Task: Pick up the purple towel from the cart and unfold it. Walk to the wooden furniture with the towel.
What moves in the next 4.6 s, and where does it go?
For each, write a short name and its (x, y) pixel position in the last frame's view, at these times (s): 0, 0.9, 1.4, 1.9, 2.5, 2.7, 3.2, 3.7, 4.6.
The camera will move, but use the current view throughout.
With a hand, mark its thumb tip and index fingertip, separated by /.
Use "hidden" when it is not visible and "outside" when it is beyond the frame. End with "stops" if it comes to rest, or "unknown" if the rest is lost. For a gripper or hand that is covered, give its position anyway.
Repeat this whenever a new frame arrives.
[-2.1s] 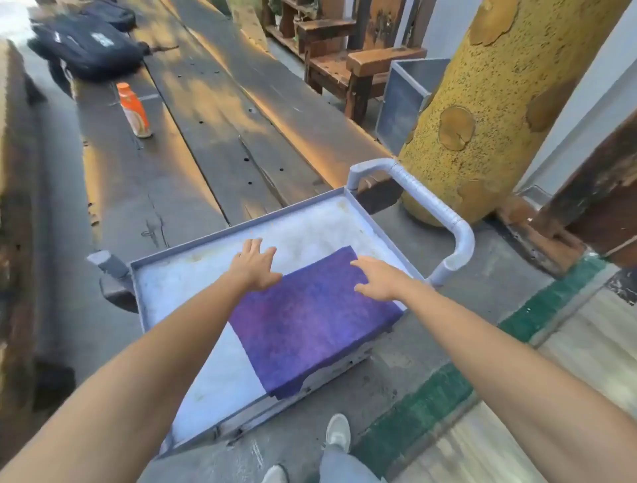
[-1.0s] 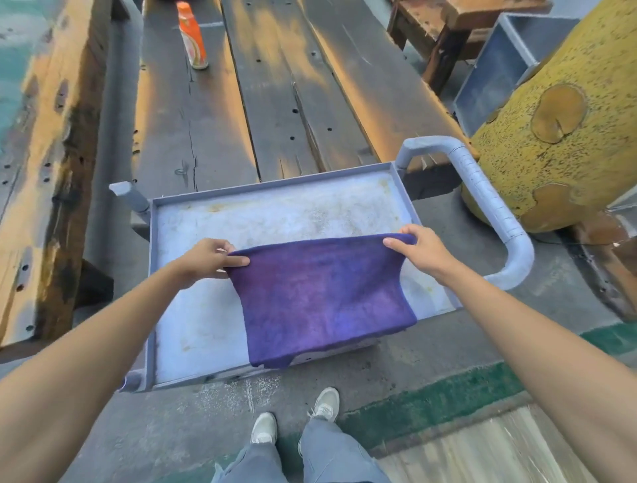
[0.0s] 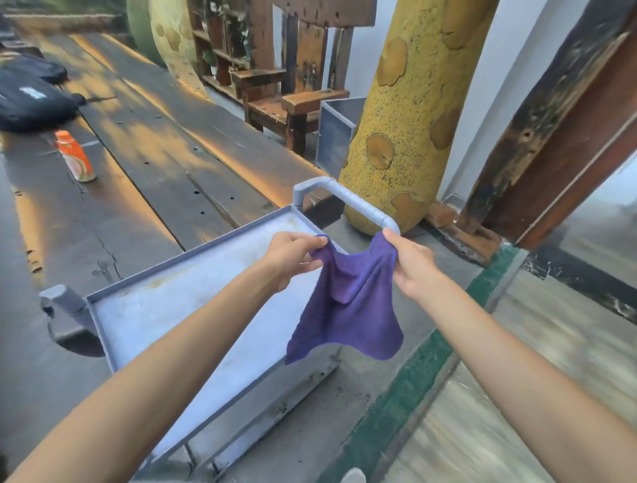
purple towel: (350, 299) (398, 275) (379, 268) (416, 236) (466, 224) (462, 208) (439, 155) (412, 134) (337, 102)
left hand: (328, 244)/(328, 247) (395, 227)/(405, 231) (355, 208)/(364, 214) (377, 181)/(389, 183) (423, 171)/(428, 172) (426, 166)/(433, 166) (409, 136)/(412, 137) (383, 126)/(386, 125) (317, 105)/(317, 106)
right hand: (380, 232)/(379, 240) (405, 245)/(394, 237) (415, 267)/(423, 263) (457, 219)/(464, 199) (510, 184)/(507, 187) (499, 176)/(496, 179) (461, 142)/(460, 143) (424, 125)/(424, 123) (344, 98)/(343, 99)

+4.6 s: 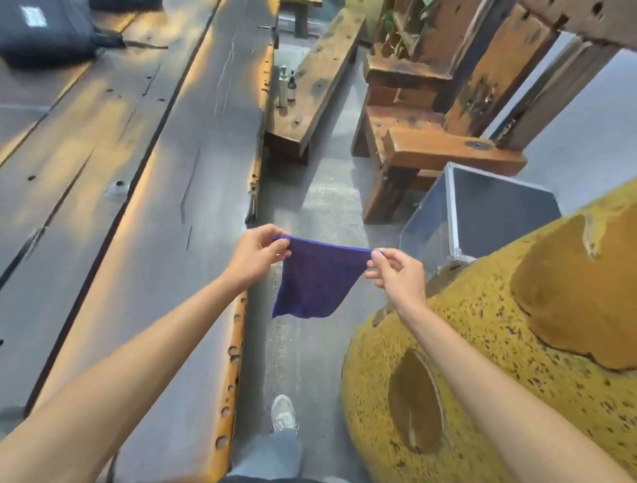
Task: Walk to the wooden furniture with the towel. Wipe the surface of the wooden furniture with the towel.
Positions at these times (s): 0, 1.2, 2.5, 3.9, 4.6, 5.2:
purple towel: (317, 276) (357, 75) outside outside outside outside
left hand: (284, 243)/(287, 242) (339, 56)/(343, 55) outside outside outside outside
right hand: (375, 253)/(373, 254) (387, 63)/(385, 64) outside outside outside outside

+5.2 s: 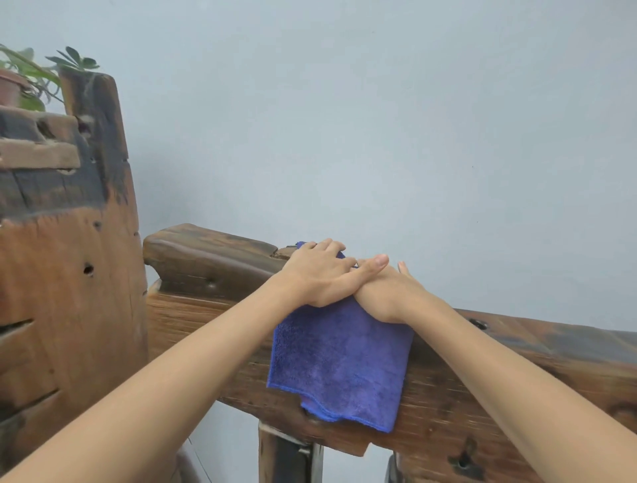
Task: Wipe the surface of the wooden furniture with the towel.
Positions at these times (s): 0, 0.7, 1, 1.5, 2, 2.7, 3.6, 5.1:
purple towel: (341, 349) (367, 362) (347, 358) (279, 330) (223, 312) (213, 310) (292, 340) (381, 374)
left hand: (382, 264)/(359, 272) (408, 272)/(388, 267) (363, 268)/(350, 248) (281, 236)/(282, 227) (207, 207)/(223, 221) (200, 214)/(215, 231) (281, 340)/(301, 231) (379, 375)/(399, 274)
right hand: (350, 274)/(334, 270) (381, 283)/(387, 255) (343, 275)/(341, 240) (264, 253)/(252, 229) (204, 228)/(221, 213) (194, 239)/(194, 224) (270, 337)/(300, 233) (375, 370)/(412, 277)

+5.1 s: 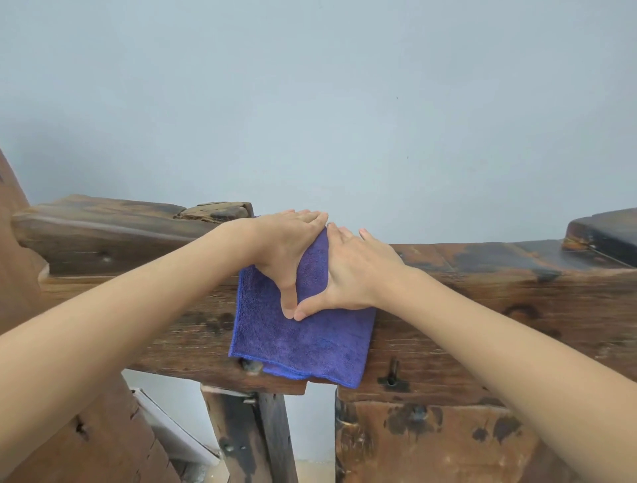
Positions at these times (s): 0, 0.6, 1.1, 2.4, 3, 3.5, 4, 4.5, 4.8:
purple towel: (304, 319) (351, 325) (391, 329) (480, 336) (529, 336) (561, 341) (564, 326) (584, 324) (606, 307)
left hand: (297, 320)/(320, 218) (349, 332)/(353, 225) (389, 333)/(391, 224) (490, 334)/(469, 226) (545, 334)/(519, 226) (580, 335)/(561, 241) (576, 222)/(575, 227) (550, 207)/(559, 215) (556, 170)/(565, 173)
right hand: (292, 316)/(332, 220) (343, 329)/(355, 237) (387, 329)/(392, 233) (491, 334)/(484, 239) (542, 335)/(549, 262) (573, 331)/(575, 254) outside outside outside

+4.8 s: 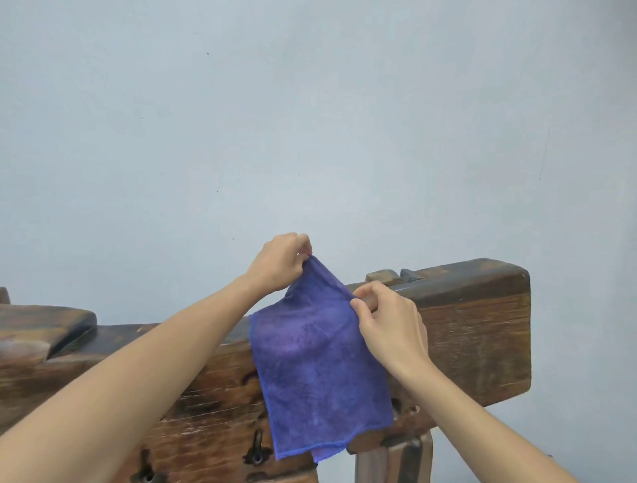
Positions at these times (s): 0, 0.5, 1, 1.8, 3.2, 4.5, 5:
purple towel: (318, 364) (328, 371) (344, 371) (395, 355) (475, 330) (503, 320) (478, 334)
left hand: (295, 256)/(304, 258) (302, 274)/(304, 278) (344, 288)/(340, 275) (396, 348)/(381, 264) (491, 308)/(487, 264) (511, 305)/(508, 262) (470, 326)/(477, 262)
right hand: (356, 298)/(356, 296) (298, 305)/(310, 303) (319, 307)/(317, 289) (377, 288)/(367, 267) (475, 258)/(457, 261) (528, 270)/(510, 282) (521, 330)/(517, 313)

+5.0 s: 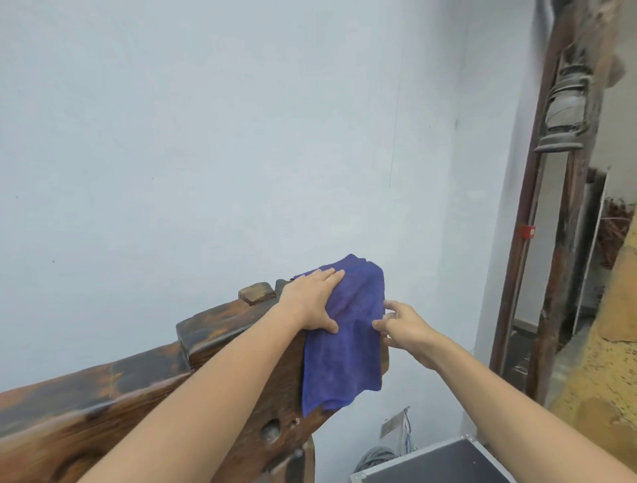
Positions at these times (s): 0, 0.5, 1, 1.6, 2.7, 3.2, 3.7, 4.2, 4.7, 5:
purple towel: (345, 334) (339, 336) (355, 340) (374, 287) (349, 297) (316, 314) (271, 334) (228, 352) (176, 377) (112, 406)
left hand: (339, 328)/(342, 267) (294, 314)/(300, 302) (313, 295)/(305, 289) (335, 258)/(336, 246) (359, 307)/(328, 276) (317, 327)/(283, 289) (262, 358)/(228, 302) (217, 385)/(183, 322) (136, 425)/(104, 354) (67, 455)/(25, 376)
right hand: (377, 324)/(374, 309) (381, 319)/(363, 305) (419, 292)/(397, 274) (419, 247)/(417, 247) (333, 261)/(318, 261) (291, 276)/(282, 279) (237, 295)/(230, 287) (189, 316)/(189, 307) (112, 348)/(126, 346) (43, 364)/(59, 369)

